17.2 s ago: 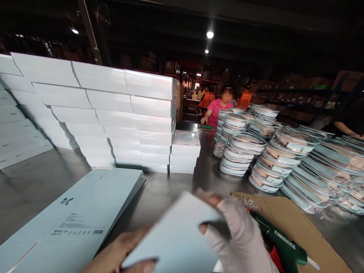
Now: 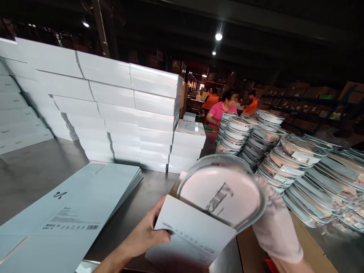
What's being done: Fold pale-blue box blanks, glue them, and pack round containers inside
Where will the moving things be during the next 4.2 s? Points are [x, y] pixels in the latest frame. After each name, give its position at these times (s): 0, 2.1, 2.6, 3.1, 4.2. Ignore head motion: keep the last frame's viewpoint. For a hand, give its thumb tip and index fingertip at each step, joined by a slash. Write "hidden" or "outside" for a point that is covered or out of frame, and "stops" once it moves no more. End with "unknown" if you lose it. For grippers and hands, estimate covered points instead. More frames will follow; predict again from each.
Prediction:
green hot glue gun: hidden [229, 238] [284, 241] [264, 245] [264, 245]
pale-blue box: [191, 239] [192, 220] [190, 229] [190, 232] [206, 225]
left hand: [169, 241]/[180, 205] [189, 243]/[192, 212] [171, 241]/[176, 210] [172, 258]/[181, 224] [158, 219]/[161, 196]

